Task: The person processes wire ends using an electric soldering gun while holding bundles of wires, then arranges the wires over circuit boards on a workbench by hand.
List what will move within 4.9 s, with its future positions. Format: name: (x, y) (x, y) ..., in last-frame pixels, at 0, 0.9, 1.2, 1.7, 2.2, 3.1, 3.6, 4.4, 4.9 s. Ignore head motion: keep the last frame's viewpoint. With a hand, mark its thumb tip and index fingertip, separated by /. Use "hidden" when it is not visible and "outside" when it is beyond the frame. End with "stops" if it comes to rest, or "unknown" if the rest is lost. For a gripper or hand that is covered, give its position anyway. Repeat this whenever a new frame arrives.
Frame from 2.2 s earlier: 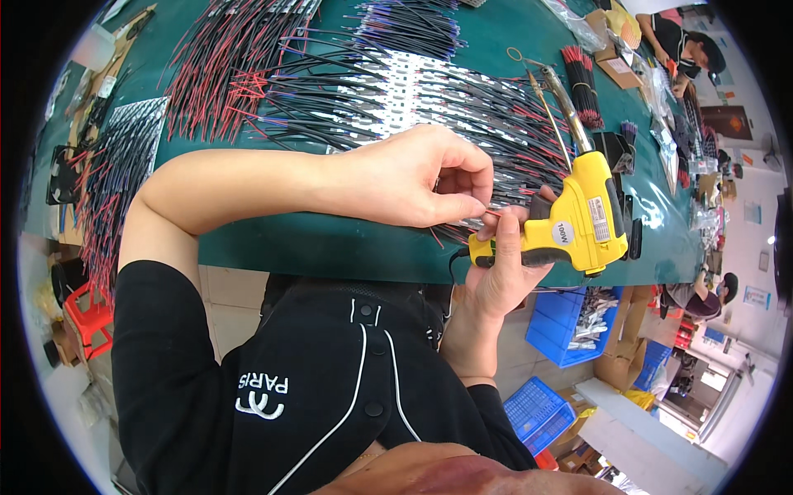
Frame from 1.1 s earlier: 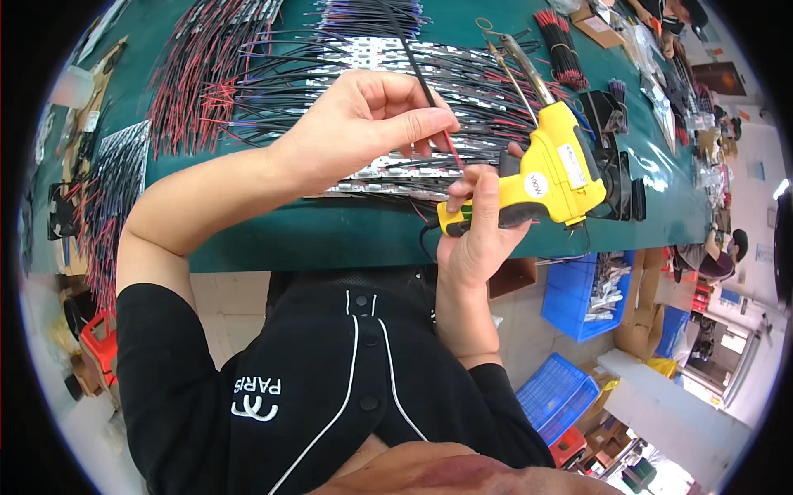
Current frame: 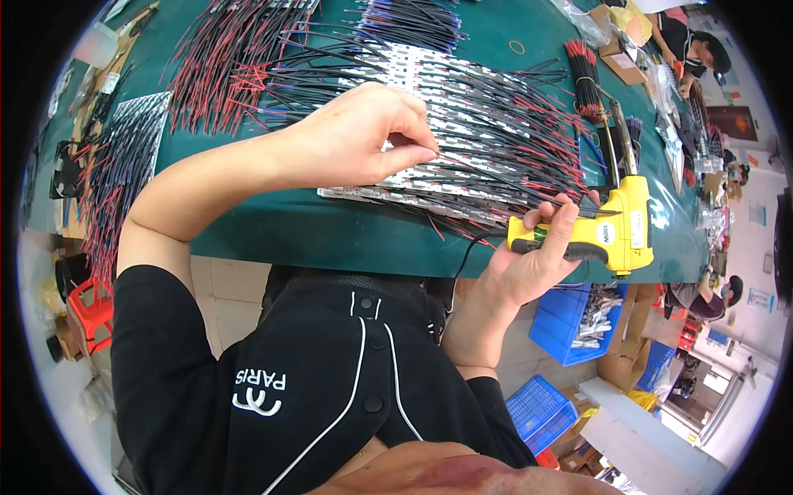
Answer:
yellow soldering gun: (616, 225) (591, 218) (615, 240) (605, 234) (567, 176) (581, 134) (553, 103) (548, 113) (548, 113)
black wire with red ends: (477, 171) hidden hidden hidden (478, 165) (427, 31) (411, 46) stops
left hand: (419, 160)/(430, 151) (501, 227)/(504, 235) (627, 395)/(613, 384) (570, 355)/(563, 342) (485, 175)/(478, 184) (424, 33)/(413, 30) (412, 50)/(396, 47) (408, 51)/(397, 46) (407, 43)/(395, 46)
right hand: (573, 206)/(594, 196) (564, 217)/(564, 192) (593, 240)/(598, 220) (571, 229)/(582, 209) (497, 187)/(535, 158) (537, 148)/(546, 122) (545, 125)/(522, 106) (535, 135)/(517, 113) (539, 134)/(514, 113)

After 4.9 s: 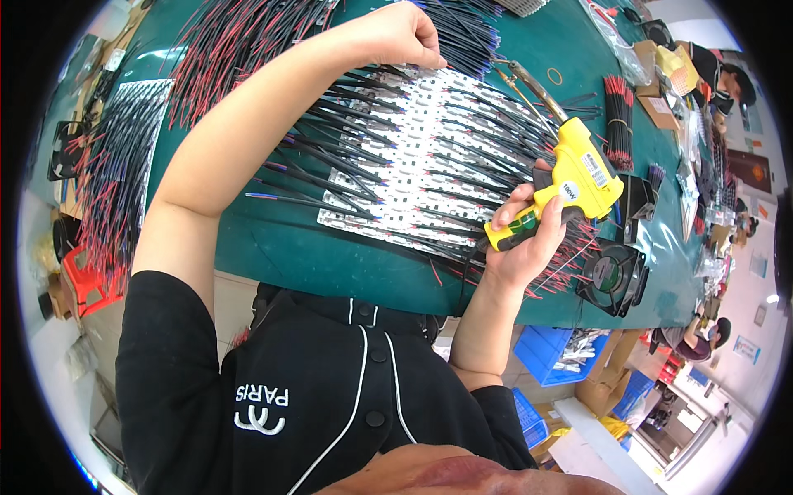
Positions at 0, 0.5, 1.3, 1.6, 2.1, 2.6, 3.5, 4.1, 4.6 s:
yellow soldering gun: (579, 176) (580, 175) (585, 176) (590, 181) (598, 189) (635, 220) (640, 324) (634, 326) (642, 317)
black wire with red ends: (442, 64) (450, 75) (437, 84) (421, 94) hidden hidden hidden hidden hidden
left hand: (439, 63)/(425, 63) (445, 75)/(441, 68) (416, 145)/(433, 132) (415, 126)/(457, 77) (419, 267)/(448, 264) (449, 264)/(498, 236) (350, 95)/(407, 40) (330, 93)/(371, 45) (334, 87)/(371, 50)

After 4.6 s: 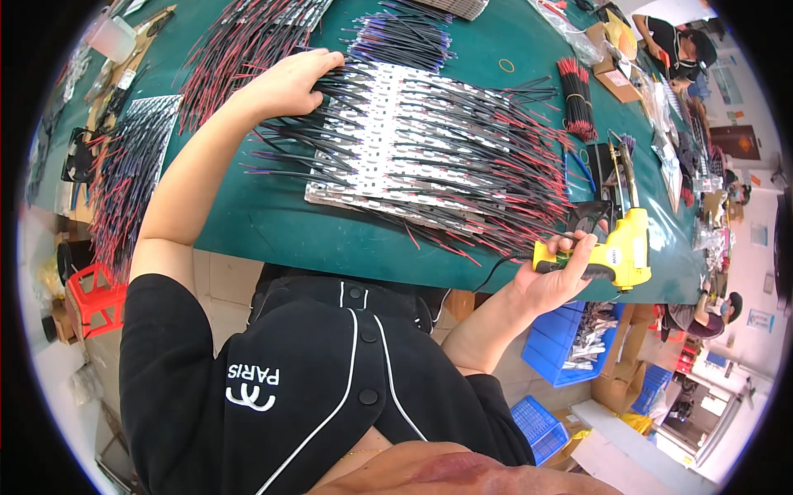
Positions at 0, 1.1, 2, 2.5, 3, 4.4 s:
yellow soldering gun: (624, 247) (583, 195) (626, 307) (653, 333) (697, 179) (504, 89)
white circuit board panel with wires: (409, 141) (409, 141) (412, 150) (418, 156) (387, 166) (388, 167)
left hand: (315, 92)/(343, 60) (388, 41)/(419, 51) (498, 157)/(506, 123) (507, 164)/(520, 152) (462, 186)/(477, 178) (422, 149)/(423, 147)
right hand: (594, 238)/(608, 227) (548, 193)/(554, 178) (601, 286)/(615, 277) (630, 314)/(641, 303) (675, 197)/(668, 168) (451, 136)/(469, 100)

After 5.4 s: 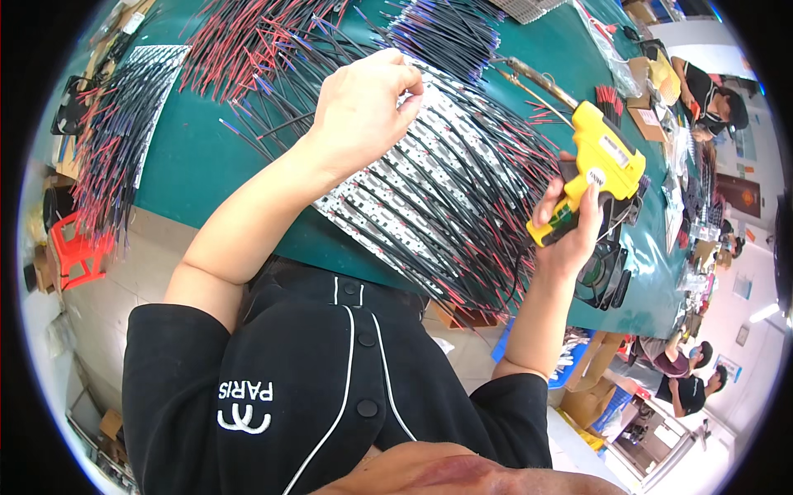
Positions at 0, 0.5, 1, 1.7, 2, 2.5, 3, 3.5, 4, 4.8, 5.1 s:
yellow soldering gun: (603, 160) (624, 196) (587, 183) (545, 195) (538, 193) (532, 191) (549, 194) (551, 190) (544, 185) (543, 175) (549, 177)
black wire with colored ends: (335, 109) (277, 70) (340, 104) (346, 109) (346, 109) (347, 109) (346, 110) (347, 101) (351, 91) stops
left hand: (419, 97)/(412, 90) (363, 23)/(361, 18) (423, 91)/(417, 88) (419, 103)/(416, 98) (419, 102)/(416, 99) (421, 101)/(417, 100) (419, 101)/(417, 98) (425, 88)/(421, 84) (421, 95)/(415, 90) stops
right hand: (596, 184)/(570, 156) (618, 225)/(588, 185) (571, 213)/(552, 181) (523, 225)/(520, 206) (510, 225)/(514, 207) (504, 223)/(508, 210) (524, 228)/(533, 194) (525, 222)/(524, 197) (519, 215)/(517, 200) (523, 206)/(515, 203) (526, 209)/(521, 200)

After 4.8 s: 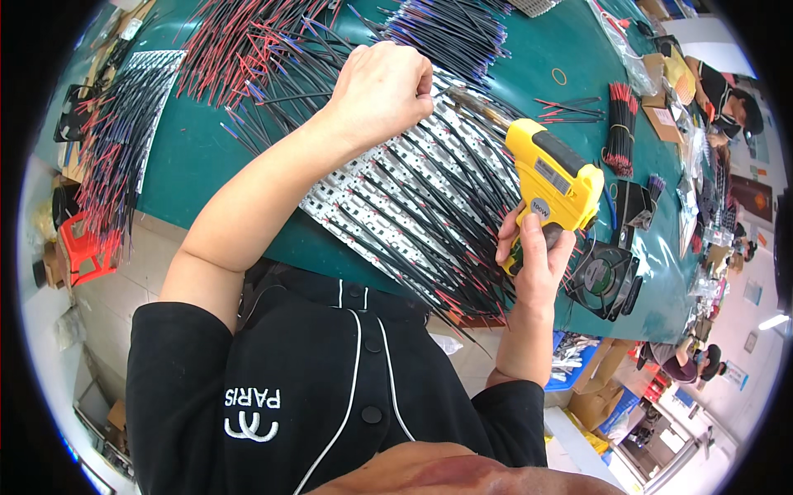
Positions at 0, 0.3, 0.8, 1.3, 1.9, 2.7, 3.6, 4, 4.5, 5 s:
yellow soldering gun: (550, 182) (556, 184) (551, 183) (550, 180) (559, 184) (617, 286) (628, 325) stops
black wire with colored ends: (347, 94) (347, 94) (346, 94) (346, 94) (346, 94) (364, 58) hidden hidden hidden hidden
left hand: (421, 96)/(414, 90) (422, 96)/(414, 89) (421, 95)/(415, 88) (421, 95)/(414, 90) (420, 94)/(414, 89) (413, 53)/(412, 46) (494, 202)/(497, 192) (518, 203)/(519, 196) (494, 195)/(511, 188) (476, 139)/(488, 135)
right hand: (527, 215)/(519, 211) (530, 218)/(526, 208) (529, 218)/(523, 210) (528, 214)/(524, 206) (535, 222)/(532, 195) (594, 306)/(586, 269) (607, 341)/(606, 308) stops

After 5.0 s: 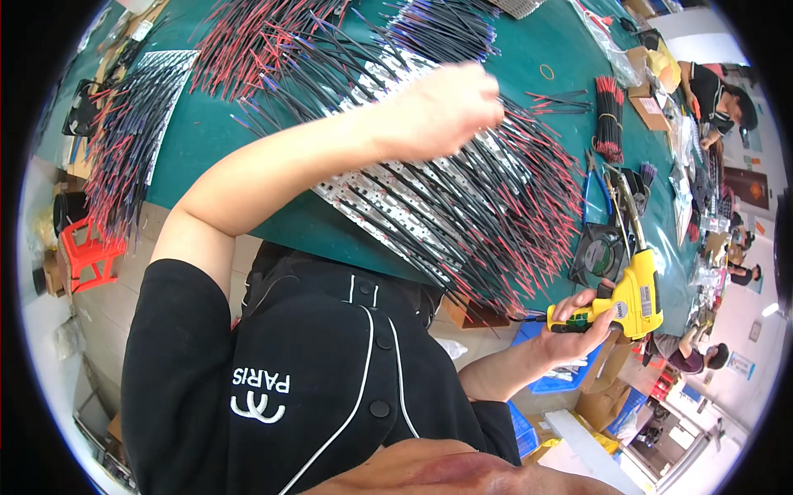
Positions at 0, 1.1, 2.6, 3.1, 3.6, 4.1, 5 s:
yellow soldering gun: (633, 297) (632, 300) (619, 318) (617, 323) (619, 348) (590, 296) (614, 365)
left hand: (473, 122)/(483, 118) (420, 120)/(459, 106) (398, 165)/(481, 116) (404, 157)/(458, 122) (420, 149)/(447, 133) (364, 30)/(365, 32) (381, 213)/(393, 205)
right hand: (616, 313)/(612, 283) (615, 319)/(610, 284) (601, 332)/(595, 299) (598, 338)/(592, 301) (599, 366)/(594, 320) (572, 323)/(561, 277) (600, 374)/(603, 338)

